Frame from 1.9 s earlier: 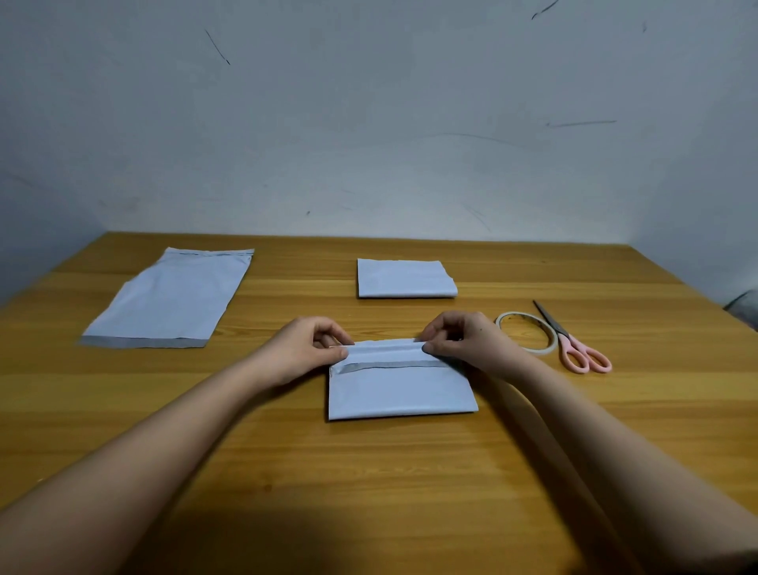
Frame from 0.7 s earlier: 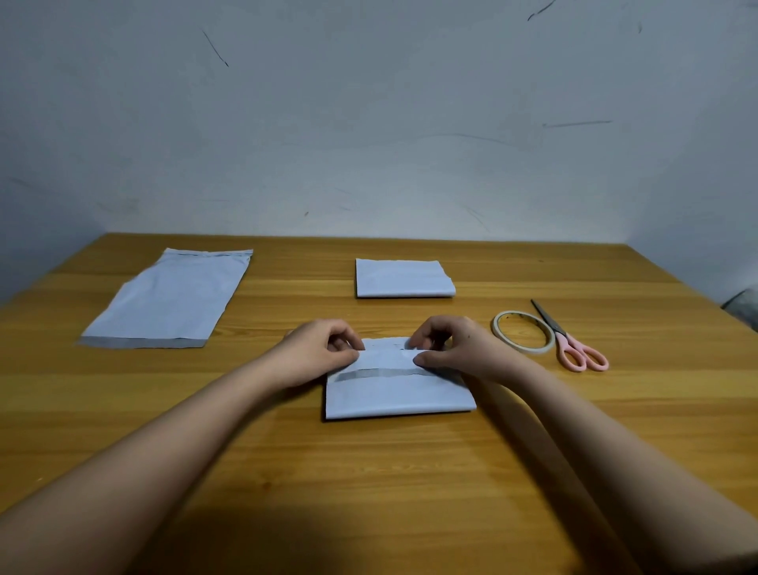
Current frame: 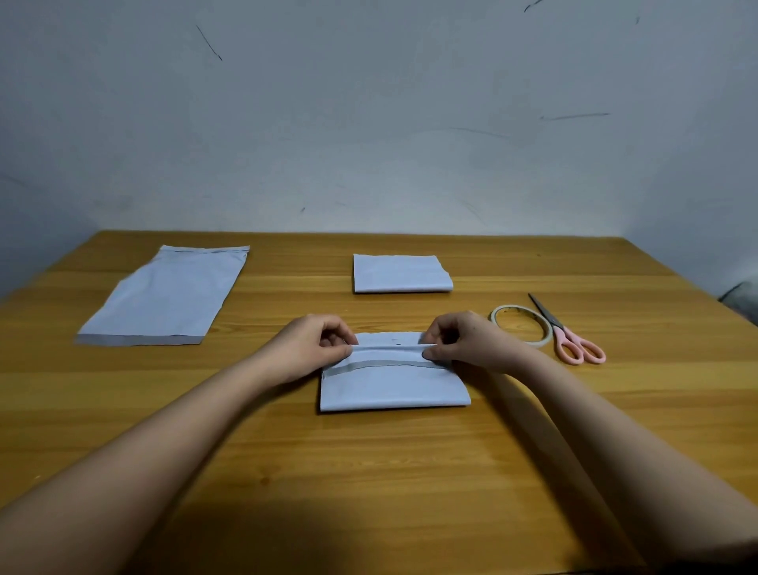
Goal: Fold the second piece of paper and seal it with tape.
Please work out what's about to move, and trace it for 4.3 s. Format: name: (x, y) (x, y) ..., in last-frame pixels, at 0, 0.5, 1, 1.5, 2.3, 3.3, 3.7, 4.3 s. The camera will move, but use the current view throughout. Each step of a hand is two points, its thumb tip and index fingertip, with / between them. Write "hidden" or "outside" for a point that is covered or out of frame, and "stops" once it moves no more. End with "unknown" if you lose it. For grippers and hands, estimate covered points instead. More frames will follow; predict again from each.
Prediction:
left hand: (352, 349)/(357, 347) (361, 339)/(366, 339) (357, 356)/(354, 346) (351, 336)/(346, 335) (349, 352)/(354, 329) (367, 346)/(377, 330) (387, 383)/(386, 327) (380, 387)/(379, 334)
right hand: (422, 353)/(426, 349) (410, 339)/(411, 338) (411, 349)/(418, 347) (415, 325)/(423, 328) (422, 348)/(422, 337) (419, 357)/(412, 341) (404, 372)/(386, 337) (385, 396)/(387, 342)

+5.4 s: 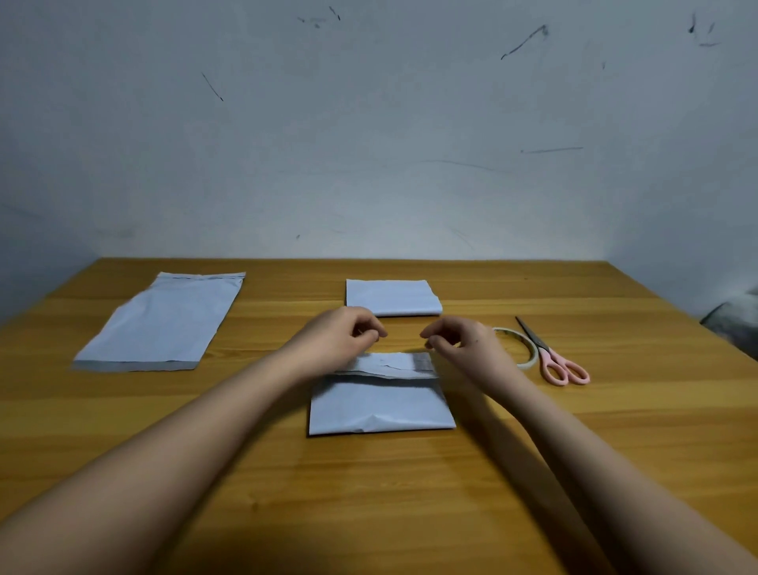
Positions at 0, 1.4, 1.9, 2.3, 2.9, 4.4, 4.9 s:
thin roll of white tape: (510, 349) (490, 312) (464, 288) (445, 293) (433, 304) (436, 294) (434, 295)
left hand: (377, 332)/(388, 336) (495, 322)/(499, 329) (459, 318)/(467, 312) (434, 327)/(446, 318) (429, 316)/(445, 313) (426, 313)/(439, 308) (425, 317)/(442, 306)
right hand: (429, 334)/(419, 334) (498, 318)/(498, 304) (460, 304)/(477, 258) (431, 313)/(457, 258) (423, 324)/(435, 268) (426, 296)/(440, 258) (424, 310)/(439, 261)

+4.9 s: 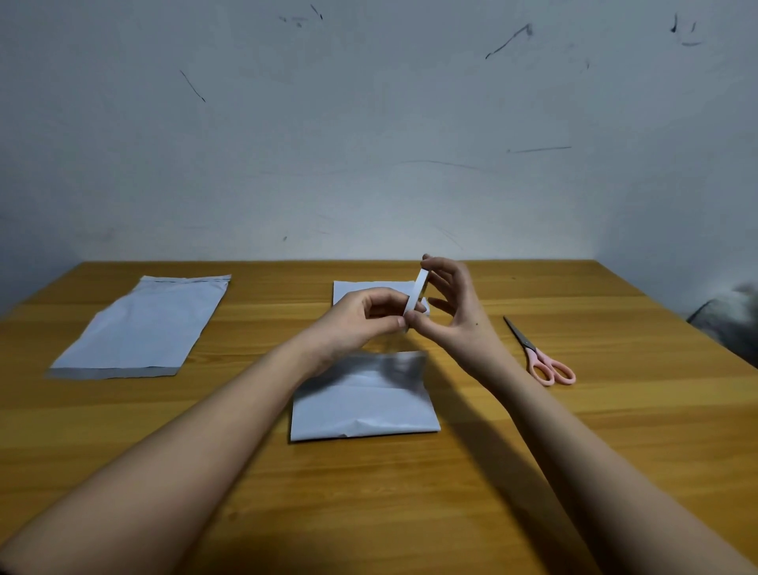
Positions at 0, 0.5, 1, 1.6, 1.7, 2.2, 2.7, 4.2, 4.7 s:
thin roll of white tape: (415, 298) (415, 296) (414, 300) (405, 310) (401, 313) (398, 319) (401, 316) (420, 311) (424, 315)
left hand: (407, 320)/(424, 308) (403, 327)/(421, 311) (405, 326)/(423, 310) (385, 295)/(401, 280) (384, 293)/(399, 276) (384, 291)/(400, 269) (386, 292)/(401, 273) (408, 275)/(404, 265) (402, 281)/(401, 283)
right hand: (404, 313)/(420, 263) (404, 314)/(421, 278) (406, 312)/(419, 272) (414, 304)/(406, 288) (409, 305)/(403, 291) (402, 314)/(414, 308) (407, 309)/(408, 295) (425, 289)/(410, 272) (418, 297)/(400, 272)

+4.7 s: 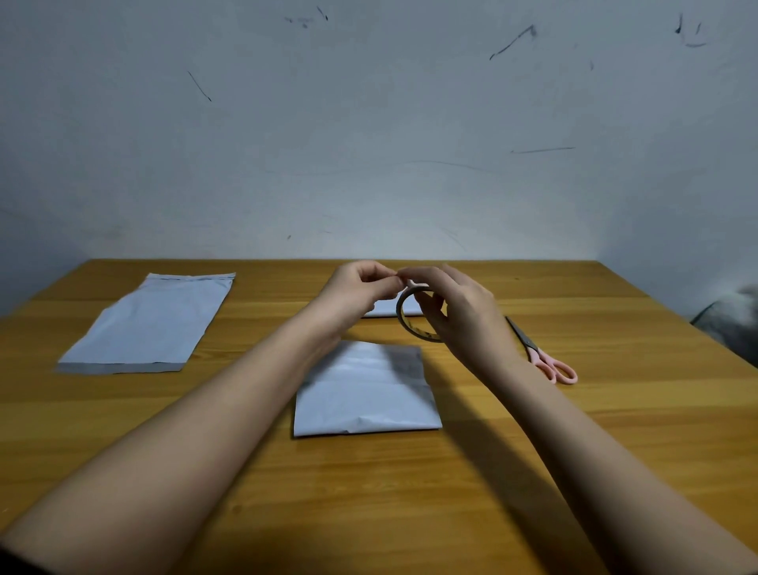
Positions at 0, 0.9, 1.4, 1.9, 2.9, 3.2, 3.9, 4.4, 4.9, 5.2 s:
white folded paper with gray edge: (365, 391) (365, 391) (365, 391) (364, 399) (353, 401) (354, 400) (354, 404) (354, 404) (353, 408) (352, 410)
thin roll of white tape: (426, 313) (448, 327) (459, 334) (453, 339) (404, 381) (389, 386) (389, 405) (379, 400) (384, 408) (384, 408)
left hand: (405, 279)/(404, 281) (393, 282)/(390, 290) (363, 311)/(370, 317) (351, 359)/(357, 361) (318, 366)/(322, 365) (326, 365)/(332, 376) (311, 390)/(309, 384) (307, 401)/(301, 394) stops
right hand: (421, 296)/(403, 271) (416, 293)/(419, 293) (428, 299)/(428, 302) (417, 303)/(416, 307) (353, 361)/(355, 364) (335, 364)/(337, 368) (329, 379)/(333, 380) (321, 385)/(319, 387) (328, 392)/(331, 394) (328, 394)/(331, 394)

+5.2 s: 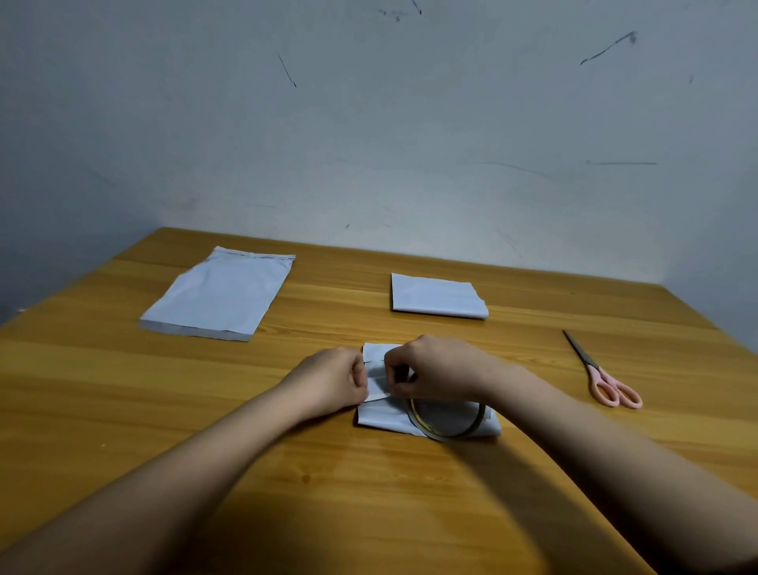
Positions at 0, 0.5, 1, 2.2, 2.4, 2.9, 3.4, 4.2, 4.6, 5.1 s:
white folded paper with gray edge: (423, 402) (425, 407) (425, 408) (429, 407) (429, 408) (432, 412) (435, 411) (439, 400) stops
thin roll of white tape: (447, 404) (446, 406) (447, 408) (449, 407) (449, 408) (449, 409) (450, 411) (449, 409) (451, 409) (464, 416)
left hand: (367, 386)/(365, 383) (365, 386)/(362, 386) (363, 385)/(362, 387) (362, 390)/(358, 389) (360, 389)/(356, 388) (361, 379)/(357, 383) (362, 379)/(358, 383) (352, 379)/(352, 374) (373, 389)/(391, 395) (398, 392)/(407, 387)
right hand: (393, 383)/(395, 384) (392, 385)/(392, 385) (392, 386)/(390, 383) (396, 387)/(398, 382) (394, 385)/(395, 381) (397, 379)/(392, 377) (399, 378)/(393, 376) (399, 379)/(393, 376) (395, 383)/(392, 377) (426, 371)/(432, 374)

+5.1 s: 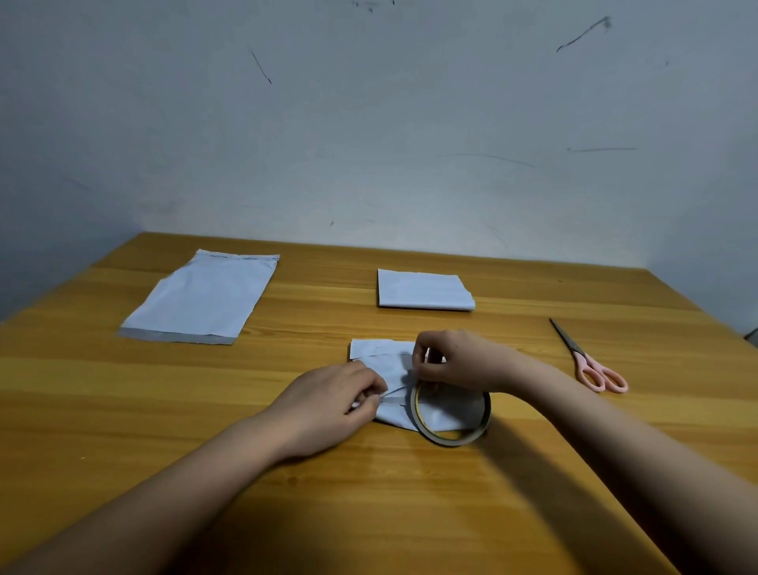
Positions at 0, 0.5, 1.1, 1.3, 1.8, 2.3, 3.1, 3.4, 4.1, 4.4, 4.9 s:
thin roll of white tape: (450, 409) (474, 406) (477, 405) (481, 404) (488, 405) (500, 416) (512, 418) (512, 419) (513, 420) (528, 396) (506, 377)
left hand: (383, 388)/(392, 383) (389, 412)/(403, 382) (401, 416)/(416, 384) (412, 421)/(423, 384) (434, 450)/(443, 375) (440, 458)/(445, 374) (447, 454)/(454, 376) (455, 455)/(455, 378) (481, 457)/(475, 379) (486, 466)/(475, 381) (481, 417)/(477, 378)
right hand: (411, 365)/(417, 369) (424, 374)/(431, 370) (426, 381)/(427, 376) (426, 382)/(429, 374) (435, 379)/(443, 375) (456, 376)/(469, 375) (461, 391)/(473, 380) (470, 387)/(474, 381) (479, 374)/(483, 379) (476, 366)/(495, 362) (472, 358)/(483, 356)

